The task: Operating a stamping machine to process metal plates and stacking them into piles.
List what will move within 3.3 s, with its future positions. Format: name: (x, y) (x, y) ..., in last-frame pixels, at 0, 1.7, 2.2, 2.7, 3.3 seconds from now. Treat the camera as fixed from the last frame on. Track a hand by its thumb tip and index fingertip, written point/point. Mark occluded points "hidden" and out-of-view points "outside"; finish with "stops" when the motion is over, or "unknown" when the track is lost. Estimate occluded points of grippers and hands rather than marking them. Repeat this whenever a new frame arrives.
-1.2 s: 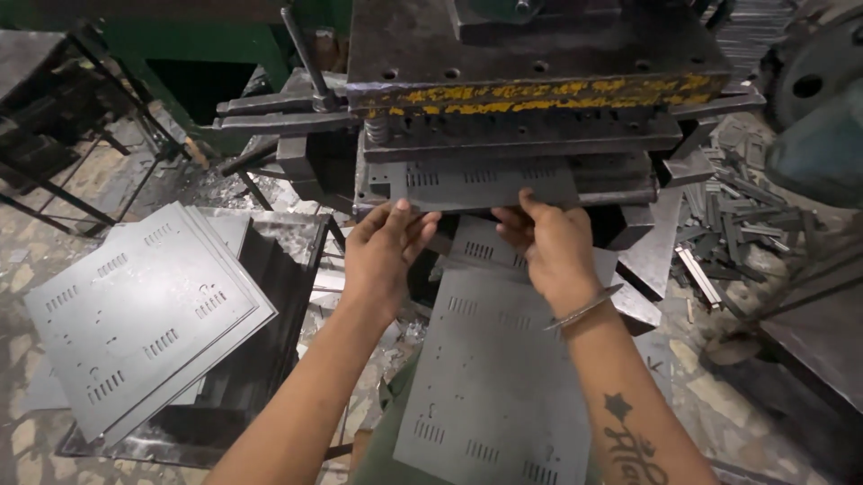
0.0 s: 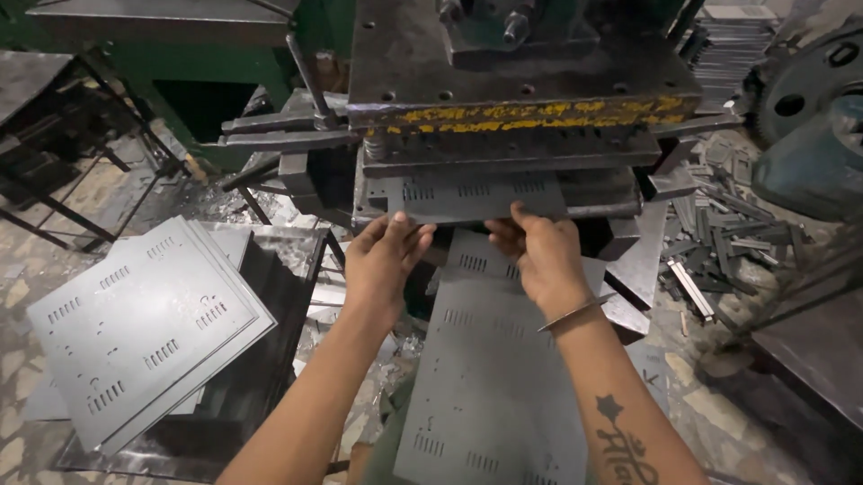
slotted grey metal plate: (142, 327) (142, 327) (82, 375) (214, 296) (507, 219)
left hand: (398, 215)/(406, 217) (347, 355)/(342, 337) (14, 456)/(13, 483) (119, 401)/(141, 380) (433, 246)/(432, 245)

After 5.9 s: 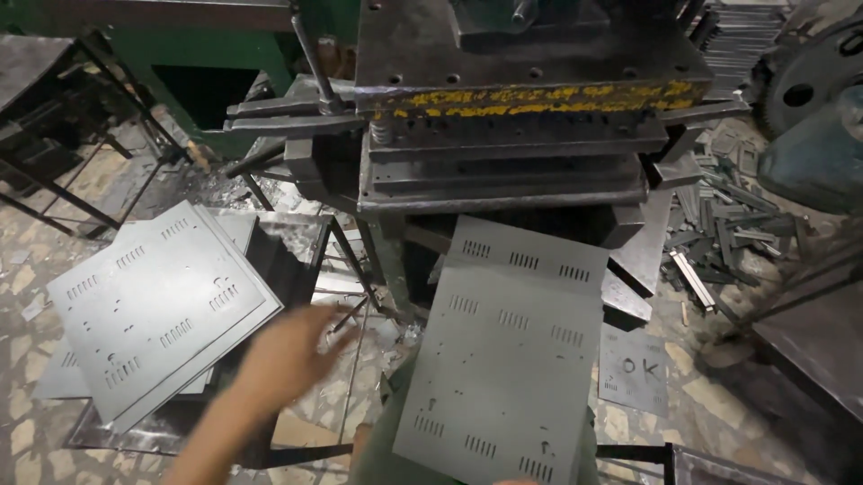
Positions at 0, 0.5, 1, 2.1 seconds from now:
slotted grey metal plate: (155, 310) (122, 331) (179, 266) (528, 176)
left hand: (356, 332)/(343, 317) (31, 402)/(52, 422) (48, 361)/(76, 340) (439, 195)/(448, 199)

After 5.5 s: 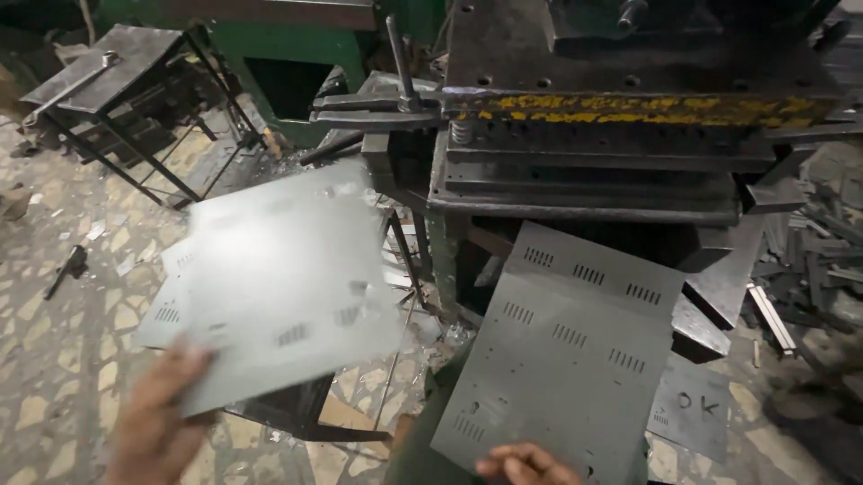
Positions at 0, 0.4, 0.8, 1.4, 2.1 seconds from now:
slotted grey metal plate: (286, 283) (570, 256) (607, 195) (565, 194) (567, 199)
left hand: (216, 416)/(208, 355) (476, 276)/(486, 260) (520, 211)/(523, 216) (477, 214)/(480, 211) (481, 203)/(479, 205)
right hand: (514, 465)/(494, 457) (614, 337)/(587, 337) (639, 213)/(632, 215) (591, 211)/(590, 215) (594, 207)/(596, 217)

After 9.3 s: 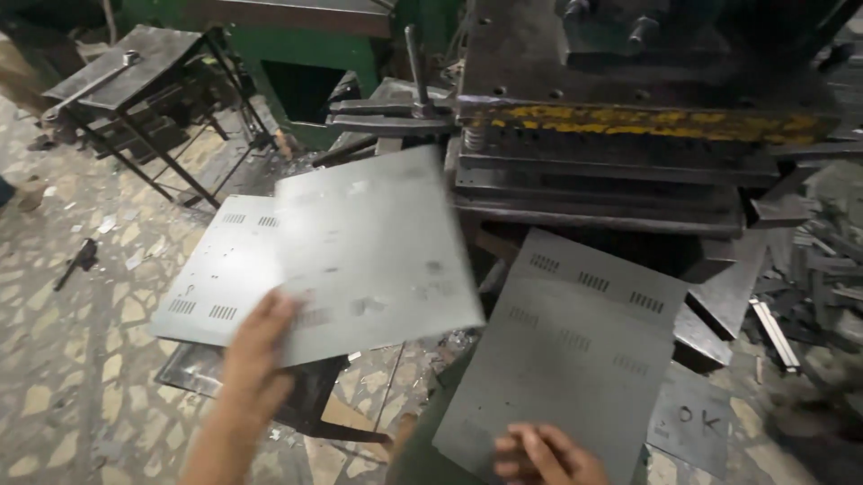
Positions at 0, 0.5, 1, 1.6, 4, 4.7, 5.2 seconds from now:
slotted grey metal plate: (375, 256) (616, 219) (606, 200) (577, 202) hidden hidden hidden
slotted grey metal plate: (227, 272) (227, 272) (227, 272) (227, 272) (385, 257) (630, 205) (575, 204)
left hand: (296, 307)/(278, 294) (528, 233)/(522, 237) (518, 212)/(514, 216) (491, 213)/(490, 211) (295, 339)/(324, 336) (544, 216)/(545, 220) (478, 221)/(489, 221)
right hand: (532, 438)/(513, 433) (644, 248)/(635, 263) (630, 216)/(626, 224) (601, 212)/(601, 223) (537, 458)/(539, 435) (654, 218)/(650, 221) (596, 220)/(589, 227)

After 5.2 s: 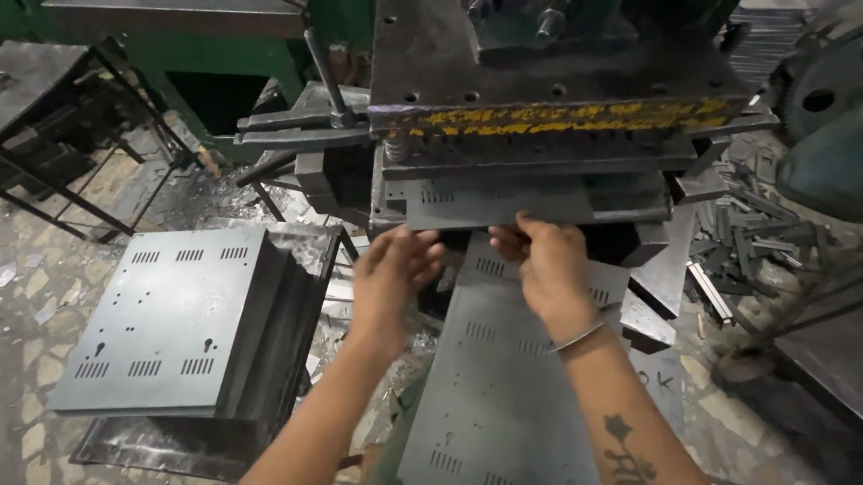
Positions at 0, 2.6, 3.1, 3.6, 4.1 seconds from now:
slotted grey metal plate: (164, 315) (276, 306) (538, 213) (532, 196) (494, 200)
left hand: (401, 233)/(414, 230) (162, 408)/(172, 378) (463, 241)/(456, 230) (459, 210)/(472, 223) (404, 219)/(419, 236)
right hand: (522, 213)/(516, 222) (494, 473)/(476, 475) (578, 240)/(573, 251) (567, 208)/(569, 212) (524, 211)/(527, 222)

